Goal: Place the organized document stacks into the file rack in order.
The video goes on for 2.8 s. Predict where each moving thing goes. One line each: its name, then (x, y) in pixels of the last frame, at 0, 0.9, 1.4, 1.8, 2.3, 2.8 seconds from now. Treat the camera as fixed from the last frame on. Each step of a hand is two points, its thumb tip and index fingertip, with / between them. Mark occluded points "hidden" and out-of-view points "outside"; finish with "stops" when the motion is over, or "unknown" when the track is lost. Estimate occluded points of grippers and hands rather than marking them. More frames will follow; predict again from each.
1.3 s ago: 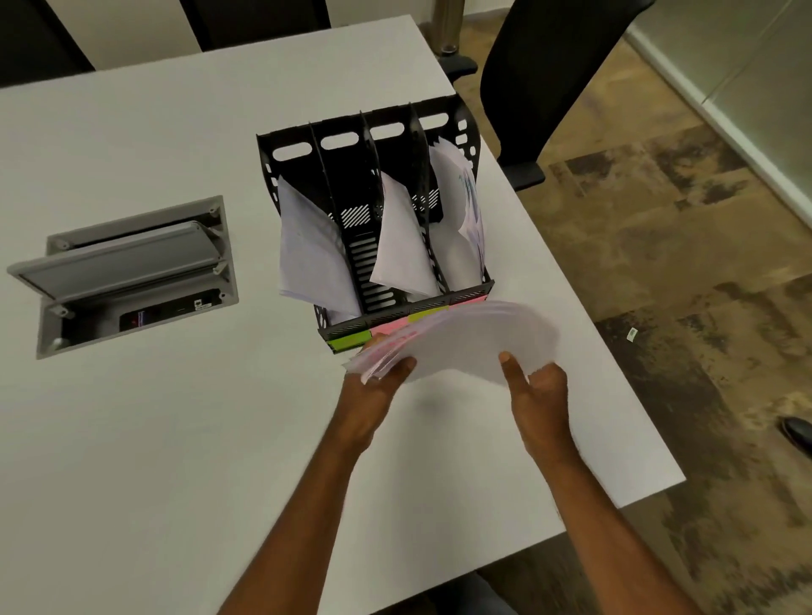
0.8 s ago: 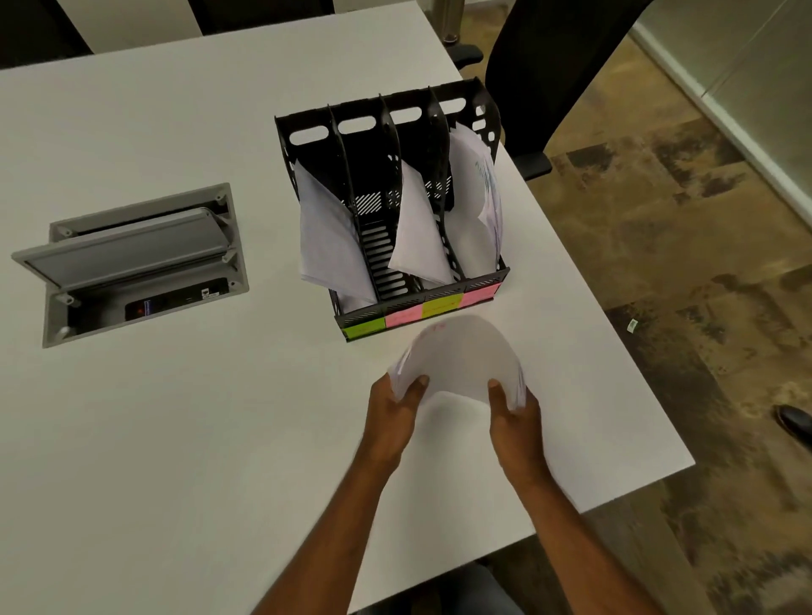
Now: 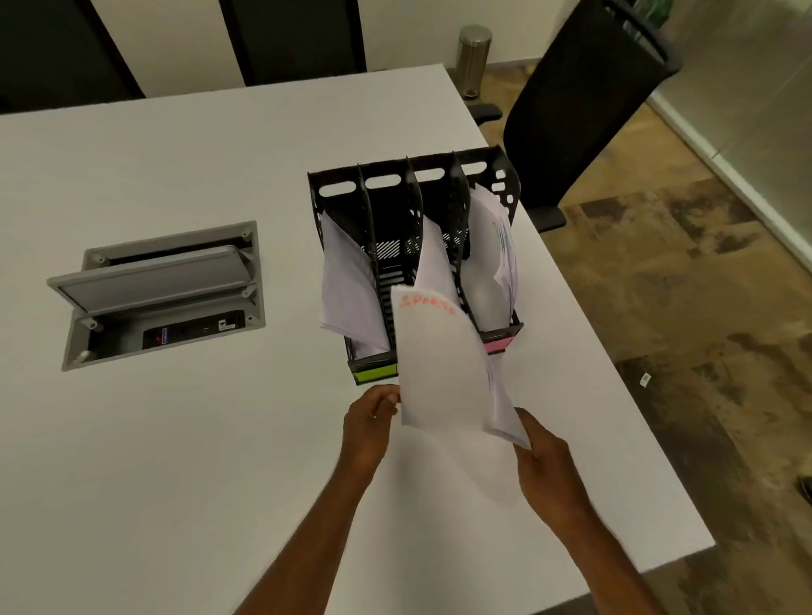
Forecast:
stack of white papers with orange writing: (449, 368) (346, 234) (392, 269) stops
left hand: (391, 398)/(401, 393) (360, 386)/(347, 356) (357, 385)/(346, 356) (357, 386)/(347, 356) (366, 385)/(356, 356) (375, 403)/(352, 366)
right hand: (506, 439)/(496, 414) (387, 306)/(403, 264) (394, 305)/(420, 275) (390, 307)/(409, 281) (435, 348)/(448, 322) (458, 382)/(475, 340)

